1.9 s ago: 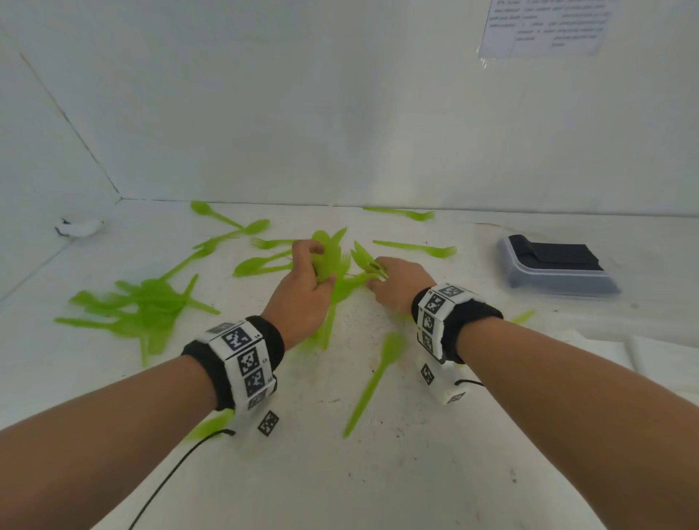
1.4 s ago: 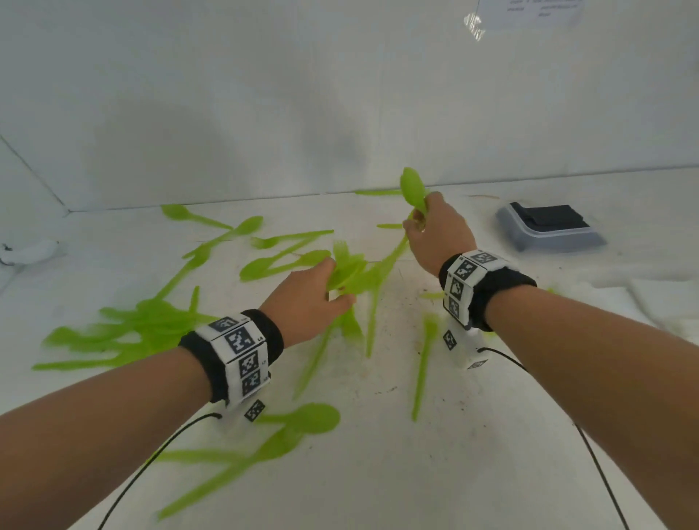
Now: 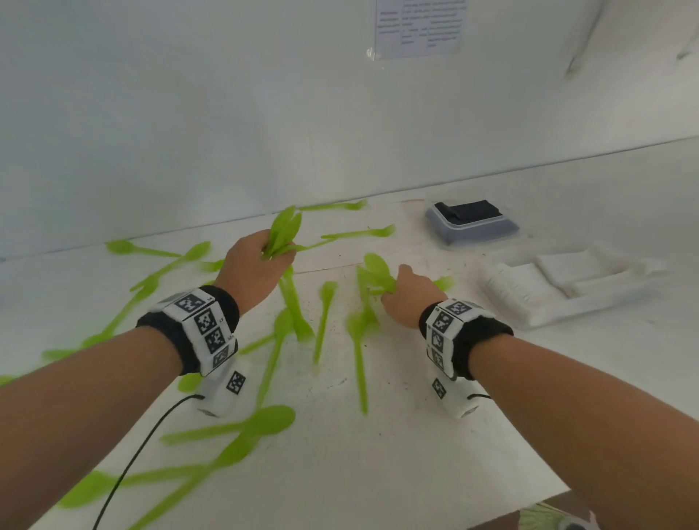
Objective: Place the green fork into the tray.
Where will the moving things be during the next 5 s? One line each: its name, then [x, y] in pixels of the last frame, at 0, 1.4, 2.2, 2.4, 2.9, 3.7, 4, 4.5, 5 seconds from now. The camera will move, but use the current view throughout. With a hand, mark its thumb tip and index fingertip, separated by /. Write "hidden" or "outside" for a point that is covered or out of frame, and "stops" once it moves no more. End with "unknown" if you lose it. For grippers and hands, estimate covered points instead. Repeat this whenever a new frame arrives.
stack of green plastic spoons: [281, 240] [180, 465] [198, 423] [163, 405] [107, 355] [176, 501] [163, 416] [176, 320] [213, 304]
bunch of green plastic cutlery: [377, 276] [209, 381] [215, 341] [214, 341] [236, 274] [236, 324] [248, 308] [267, 291] [347, 265]
green plastic fork: [197, 478] [197, 478] [197, 478] [197, 478] [197, 478] [220, 498] outside [80, 490] [80, 490]
left hand: [295, 248]/[290, 257] [176, 490]/[151, 501] [176, 443]/[176, 432] [148, 438]/[148, 411] [125, 377]/[133, 361] outside/[156, 511] [165, 444]/[151, 431] [196, 341]/[188, 347] [226, 315]/[220, 329]
right hand: [389, 294]/[398, 282] [223, 406]/[248, 393] [224, 367]/[231, 334] [227, 359]/[241, 353] [231, 292]/[235, 285] [237, 339]/[248, 342] [242, 332]/[261, 304] [249, 290]/[246, 297] [333, 261]/[328, 276]

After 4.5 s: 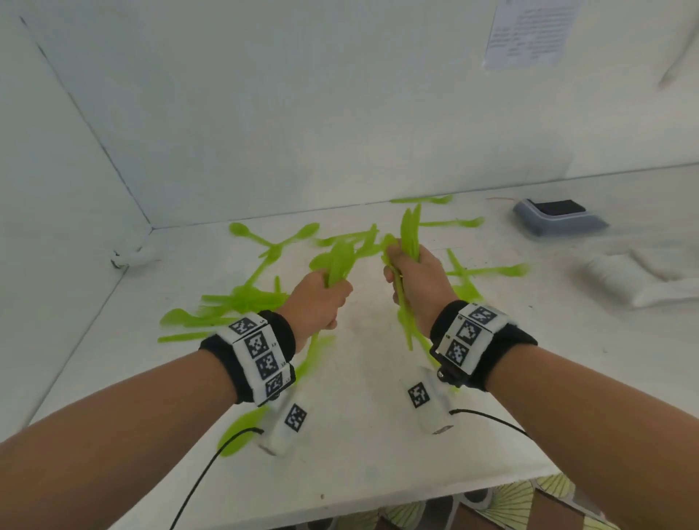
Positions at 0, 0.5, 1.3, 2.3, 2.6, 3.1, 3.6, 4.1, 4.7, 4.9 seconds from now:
stack of green plastic spoons: [336, 266] [364, 256] [394, 248] [411, 238] [404, 245] [356, 242] [367, 235] [364, 242] [409, 269] [411, 270]
bunch of green plastic cutlery: [407, 249] [467, 237] [429, 236] [446, 231] [437, 233] [449, 236] [400, 240] [395, 245] [443, 226] [438, 229]
left hand: [350, 284]/[344, 288] [374, 266]/[368, 277] [414, 258]/[419, 266] [432, 253]/[435, 261] [420, 254]/[406, 235] [381, 236]/[370, 239] [382, 238]/[365, 236] [369, 251]/[379, 240] [419, 252]/[421, 236] [420, 250]/[411, 244]
right hand: [393, 247]/[389, 254] [454, 233]/[448, 246] [411, 235]/[406, 252] [436, 227]/[422, 237] [425, 226]/[421, 240] [441, 221]/[430, 227] [391, 227]/[387, 240] [384, 238]/[376, 248] [408, 233]/[400, 237] [409, 229]/[399, 241]

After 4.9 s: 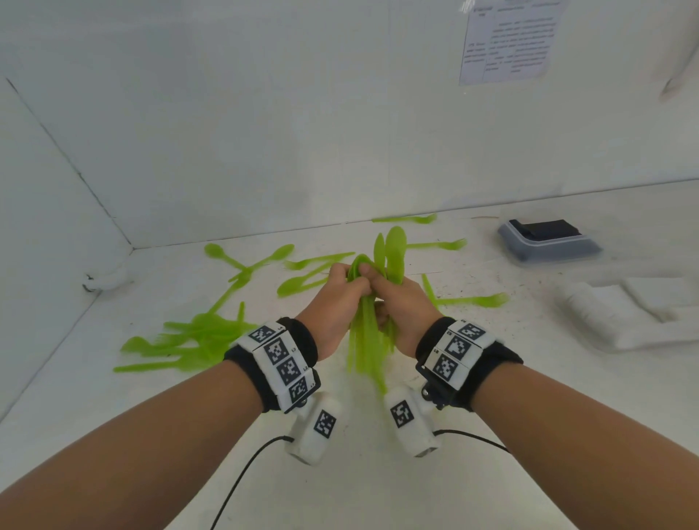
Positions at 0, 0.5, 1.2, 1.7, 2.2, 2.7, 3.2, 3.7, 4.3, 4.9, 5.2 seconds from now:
stack of green plastic spoons: [364, 306] [372, 294] [359, 302] [311, 303] [298, 302] [285, 323] [270, 316] [315, 275] [549, 180] [694, 162] [673, 167]
bunch of green plastic cutlery: [392, 262] [408, 266] [391, 262] [365, 267] hidden hidden hidden hidden hidden hidden hidden
left hand: [372, 286]/[367, 276] [374, 278]/[378, 257] [345, 268]/[345, 267] [298, 262]/[301, 258] [326, 255]/[317, 263] [305, 266]/[304, 258] [279, 269]/[271, 261] [306, 272]/[312, 252] [519, 229]/[500, 208] [628, 189]/[614, 197] [614, 189]/[599, 199]
right hand: [360, 264]/[353, 274] [393, 269]/[407, 262] [382, 277]/[368, 261] [355, 262]/[357, 265] [314, 269]/[293, 278] [283, 271]/[323, 258] [287, 298]/[281, 281] [336, 284]/[343, 287] [521, 193]/[520, 200] [674, 165]/[658, 171] [664, 170]/[650, 160]

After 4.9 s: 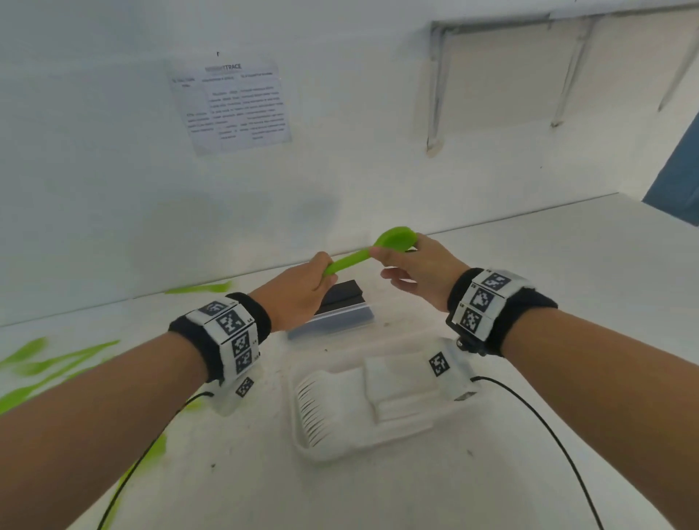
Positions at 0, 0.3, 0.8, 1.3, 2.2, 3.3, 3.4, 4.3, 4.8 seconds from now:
stack of green plastic spoons: [369, 251] [371, 250] [371, 256] [376, 270] [373, 275] [358, 279] [358, 279] hidden hidden
left hand: [336, 273]/[329, 281] [339, 268]/[331, 277] [347, 264]/[346, 267] [355, 286]/[355, 273] [345, 281]/[346, 287] [301, 258]/[284, 248] [267, 273]/[243, 249] outside outside
right hand: [370, 248]/[382, 245] [383, 246]/[382, 231] [388, 257]/[387, 250] [394, 261]/[391, 262] [404, 266]/[398, 270] [312, 242]/[328, 233] [276, 250]/[296, 240] outside outside

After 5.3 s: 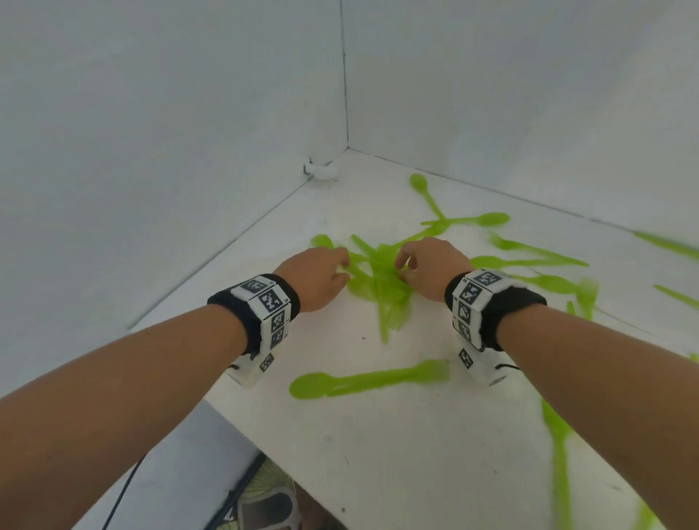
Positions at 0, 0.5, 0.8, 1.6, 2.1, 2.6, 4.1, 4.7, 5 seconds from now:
green plastic spoon: [341, 384] [341, 384] [337, 367] hidden hidden hidden hidden hidden hidden
small bunch of green spoons: hidden hidden hidden [377, 281] [355, 232] [337, 244] [326, 233] [305, 260] [290, 225]
small bunch of green spoons: hidden hidden hidden hidden [416, 234] [378, 267] [381, 198] [338, 245] [358, 225]
left hand: [345, 273]/[345, 264] [379, 336]/[366, 327] [365, 376]/[367, 357] [371, 278]/[375, 279] [345, 245]/[341, 241] [329, 250]/[324, 248] [300, 245]/[299, 253] [283, 265]/[278, 262] [279, 253]/[280, 257]
right hand: [402, 272]/[398, 269] [408, 265]/[411, 265] [418, 279]/[423, 279] [422, 275]/[432, 279] [419, 254]/[420, 256] [396, 281]/[388, 269] [374, 208]/[381, 209] [342, 263]/[361, 268] [357, 242]/[375, 249]

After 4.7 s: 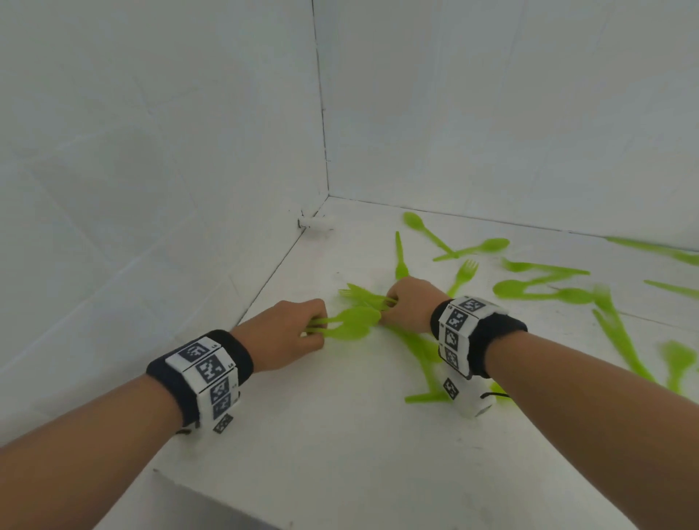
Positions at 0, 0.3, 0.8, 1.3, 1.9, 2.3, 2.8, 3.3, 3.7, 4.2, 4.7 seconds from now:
small bunch of green spoons: [344, 322] [319, 287] [365, 277] [430, 326] [413, 219] [438, 218] [446, 222] [474, 225] [492, 246] [503, 255] [506, 262]
small bunch of green spoons: [369, 298] [389, 274] [440, 267] [468, 264] [469, 240] [453, 245] [471, 241] [528, 221] [557, 238] [531, 282] [586, 252]
left hand: [319, 333]/[313, 331] [313, 321]/[314, 325] [362, 313]/[355, 306] [415, 331]/[413, 324] [421, 236]/[417, 243] [435, 230]/[421, 238] [449, 242]/[432, 238] [468, 242]/[457, 241] [479, 262]/[469, 264] [501, 272]/[480, 272] [504, 283]/[487, 268]
right hand: [376, 316]/[402, 318] [389, 291]/[416, 296] [433, 286]/[453, 299] [475, 281]/[482, 293] [484, 253]/[473, 248] [468, 253]/[468, 255] [477, 257]/[487, 263] [511, 250]/[566, 217] [556, 255]/[553, 270] [542, 295]/[549, 306] [589, 269]/[593, 281]

